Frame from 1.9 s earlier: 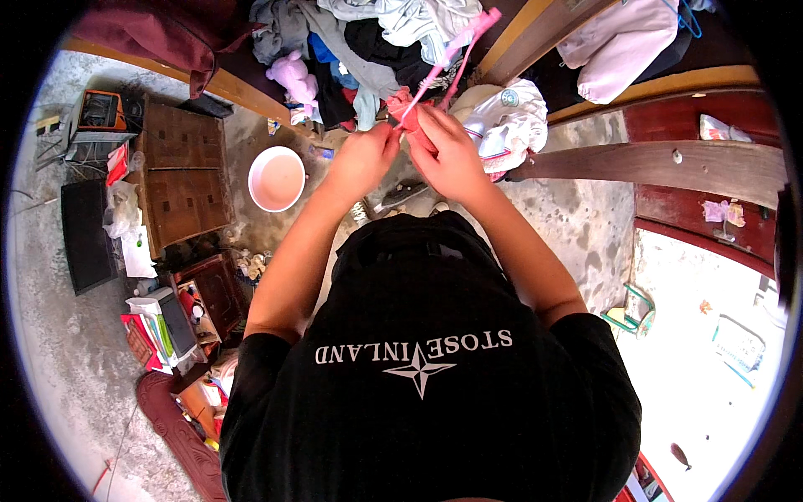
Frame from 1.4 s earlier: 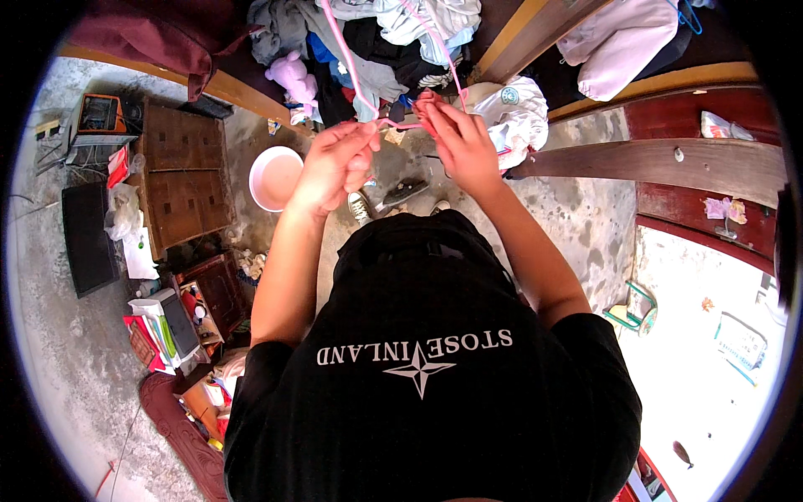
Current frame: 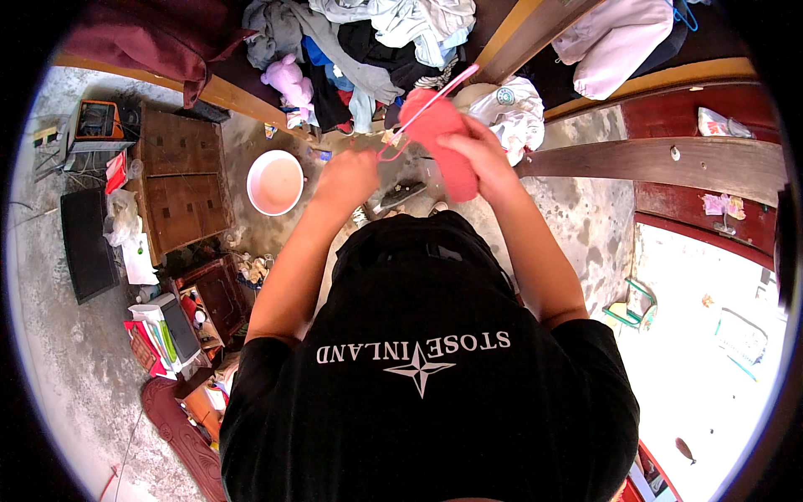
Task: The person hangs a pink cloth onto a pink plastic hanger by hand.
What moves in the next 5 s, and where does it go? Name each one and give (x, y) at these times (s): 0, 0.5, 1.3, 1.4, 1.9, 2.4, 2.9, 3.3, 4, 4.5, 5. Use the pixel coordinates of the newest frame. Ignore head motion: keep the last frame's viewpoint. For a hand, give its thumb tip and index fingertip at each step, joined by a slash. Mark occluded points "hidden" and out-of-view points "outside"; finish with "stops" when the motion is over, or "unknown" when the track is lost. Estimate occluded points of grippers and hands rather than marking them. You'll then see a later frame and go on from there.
pink plastic hanger: (424, 113) (415, 108) (424, 81) (424, 85) (414, 121) (427, 107) (383, 78) (340, 86) (313, 117) (351, 96) (396, 108)
reddish-pink cloth: (442, 138) (455, 115) (405, 154) (406, 149) (445, 114) (392, 143) (412, 128) (412, 129) (420, 106) (404, 114) (372, 164)
left hand: (370, 165)/(365, 164) (355, 177)/(356, 168) (377, 156)/(368, 160) (377, 161)/(369, 164) (356, 172)/(352, 174) (375, 165)/(371, 168) (347, 153)/(352, 172) (320, 179)/(330, 196) (347, 175)/(347, 193) (361, 164)/(369, 178) (367, 175)/(369, 179)
right hand: (445, 134)/(437, 117) (461, 113)/(452, 101) (405, 160)/(400, 145) (409, 149)/(404, 135) (456, 113)/(445, 100) (407, 153)/(400, 131) (436, 159)/(430, 137) (433, 152)/(435, 127) (431, 132)/(448, 104) (417, 149)/(420, 124) (387, 176)/(393, 163)

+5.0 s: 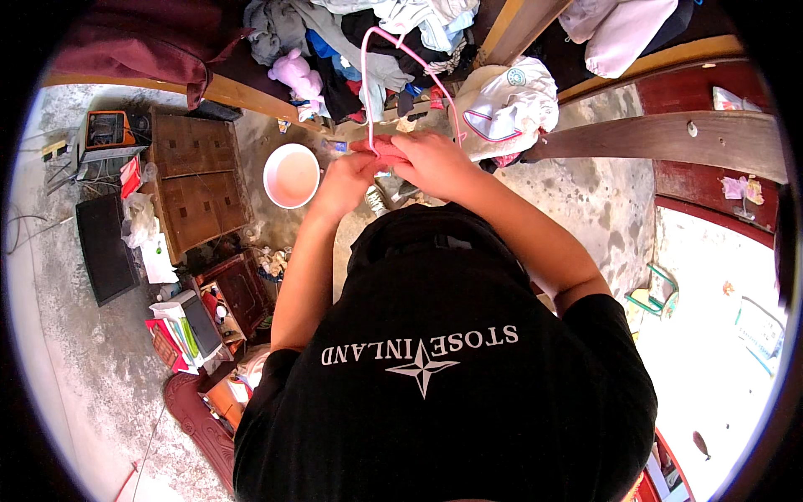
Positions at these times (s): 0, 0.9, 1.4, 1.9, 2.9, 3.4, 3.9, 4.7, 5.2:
pink plastic hanger: (404, 94) (415, 86) (359, 81) (406, 111) (396, 106) (379, 84) (432, 110) (362, 90) (406, 112)
reddish-pink cloth: (383, 152) (394, 150) (426, 118) (432, 91) (378, 88) (456, 71) (440, 94) (457, 83) (402, 105)
left hand: (379, 163)/(381, 167) (373, 160)/(371, 166) (356, 158)/(356, 179) (380, 175)/(375, 187) (396, 142)/(392, 160) (400, 143)/(398, 161) (406, 157)/(393, 171) (395, 139)/(391, 161) (402, 146)/(399, 148)
right hand: (399, 163)/(404, 149) (396, 155)/(396, 143) (443, 145)/(449, 126) (447, 111)/(469, 99) (407, 112)/(423, 84) (476, 90)/(492, 75) (453, 109)/(475, 89) (472, 94)/(493, 86) (424, 127)/(448, 99)

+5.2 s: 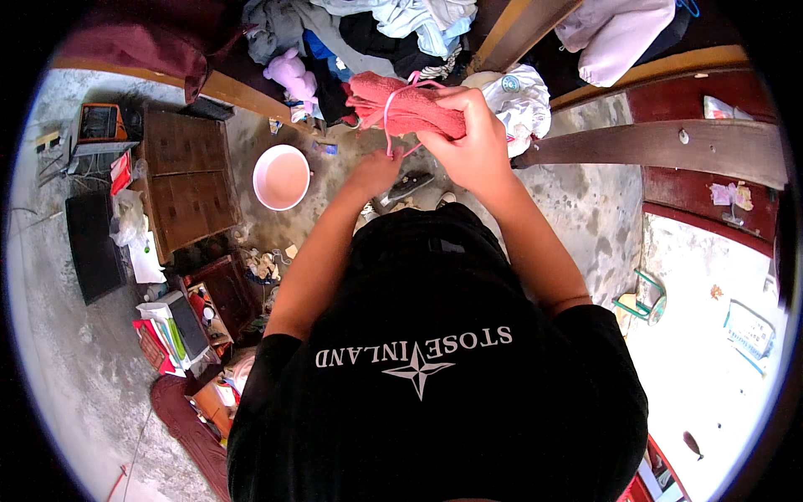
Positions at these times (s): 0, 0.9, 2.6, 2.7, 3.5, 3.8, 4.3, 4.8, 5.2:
pink plastic hanger: (400, 115) (378, 99) (390, 114) (391, 111) (284, 99) (323, 91) (332, 98) (355, 95) (382, 56)
reddish-pink cloth: (401, 107) (449, 97) (403, 102) (403, 100) (463, 118) (438, 128) (423, 133) (398, 114) (398, 113)
left hand: (395, 149)/(392, 151) (388, 145)/(380, 163) (391, 149)/(378, 168) (392, 149)/(379, 168) (327, 121)/(337, 158) (370, 123)/(373, 157) (388, 129)/(395, 155) (407, 139)/(420, 141) (398, 129)/(409, 133)
right hand: (422, 129)/(447, 102) (463, 104)/(482, 96) (420, 115)/(441, 92) (421, 114)/(443, 92) (478, 112)/(474, 118) (449, 120)/(442, 120) (476, 126)/(437, 106) (428, 124)/(416, 98) (424, 126)/(413, 104)

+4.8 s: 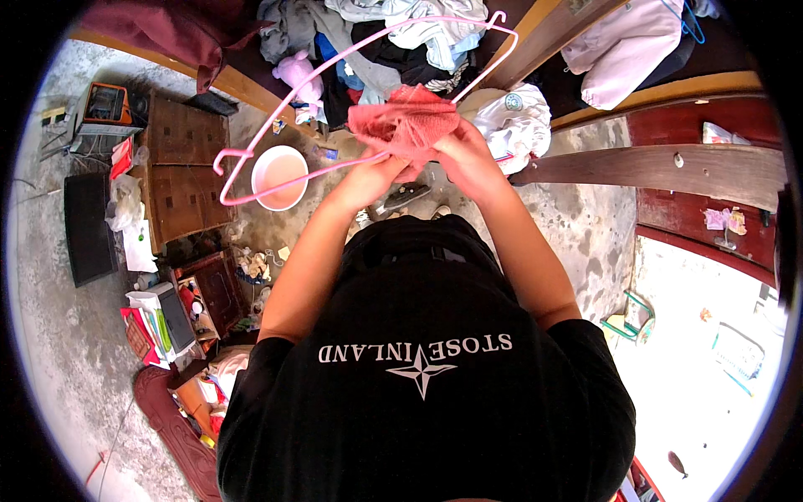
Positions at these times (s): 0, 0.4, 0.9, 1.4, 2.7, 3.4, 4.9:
pink plastic hanger: (364, 100) (393, 65) (376, 69) (399, 57) (376, 72) (360, 63) (367, 92)
reddish-pink cloth: (404, 123) (404, 122) (510, 72) (411, 117) (476, 73) (393, 117) (521, 92)
left hand: (411, 148)/(423, 151) (402, 138)/(413, 142) (387, 146)/(396, 155) (407, 131)/(417, 128) (391, 148)/(400, 154) (393, 133)/(405, 139) (347, 161)/(350, 168)
right hand: (433, 135)/(422, 108) (429, 137)/(419, 114) (529, 89)/(521, 74) (433, 131)/(426, 111) (489, 96)/(485, 77) (416, 137)/(403, 119) (540, 105)/(535, 85)

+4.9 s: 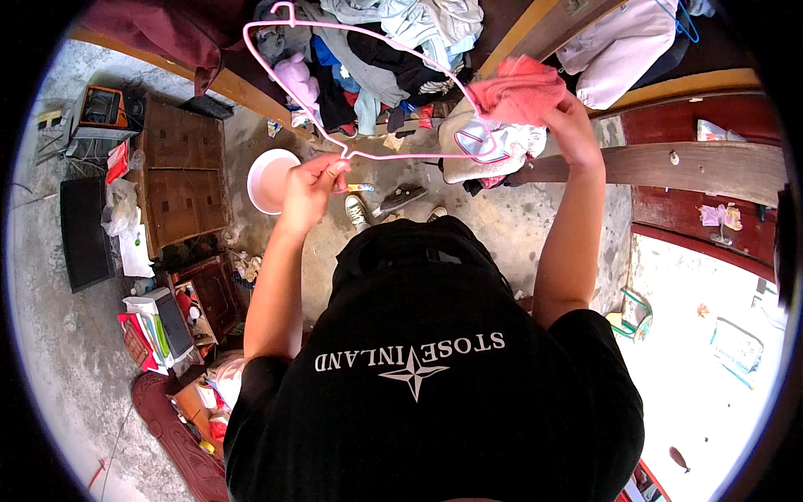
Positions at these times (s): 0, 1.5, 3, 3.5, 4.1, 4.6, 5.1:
pink plastic hanger: (364, 94) (401, 88) (421, 91) (422, 57) (423, 104) (428, 105) (405, 108)
reddish-pink cloth: (517, 93) (470, 141) (507, 69) (429, 134) (495, 70) (514, 58) (514, 72)
left hand: (345, 163)/(348, 170) (334, 149)/(338, 141) (381, 181)/(382, 186) (413, 141)/(416, 142) (398, 199)/(398, 204) (400, 207)/(402, 209) (354, 189)/(356, 194)
right hand: (536, 106)/(530, 86) (492, 152)/(470, 116) (522, 80)/(521, 57) (441, 149)/(434, 122) (511, 84)/(507, 62) (531, 65)/(528, 47) (531, 78)/(530, 49)

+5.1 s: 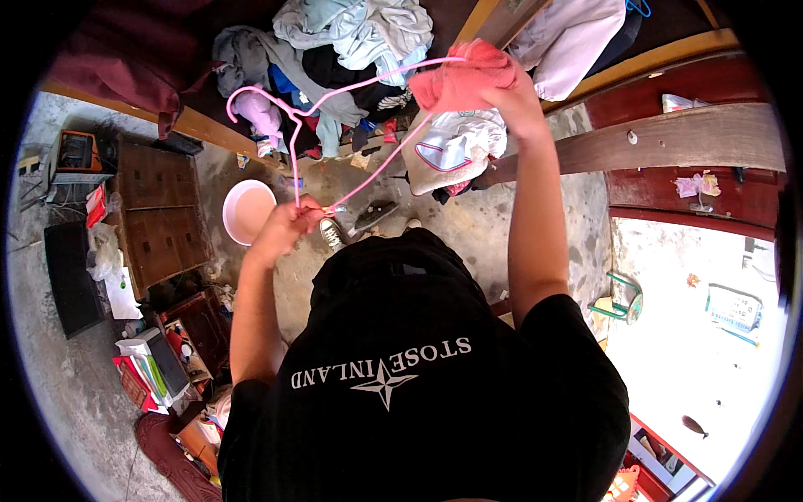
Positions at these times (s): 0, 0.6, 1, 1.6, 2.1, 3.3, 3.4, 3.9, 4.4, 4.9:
pink plastic hanger: (361, 128) (351, 155) (371, 174) (379, 172) (374, 174) (350, 176) (357, 179) (388, 198) (359, 177) (344, 159)
reddish-pink cloth: (462, 79) (439, 137) (401, 149) (406, 161) (414, 158) (447, 166) (448, 171) (416, 175) (459, 176) (459, 139)
left hand: (320, 214)/(322, 218) (279, 206)/(279, 204) (311, 218)/(303, 212) (313, 208)/(300, 204) (290, 196)/(287, 214) (256, 201)/(269, 221) (276, 205)/(288, 227) (315, 211)/(307, 229) (267, 201)/(273, 229) (262, 198)/(279, 225)
right hand: (479, 82)/(476, 53) (457, 157)/(435, 125) (410, 163)/(395, 128) (409, 171)/(396, 140) (426, 168)/(411, 131) (458, 177)/(445, 148) (458, 177)/(445, 150) (435, 186)/(410, 164) (468, 183)/(456, 157) (477, 145)/(460, 115)

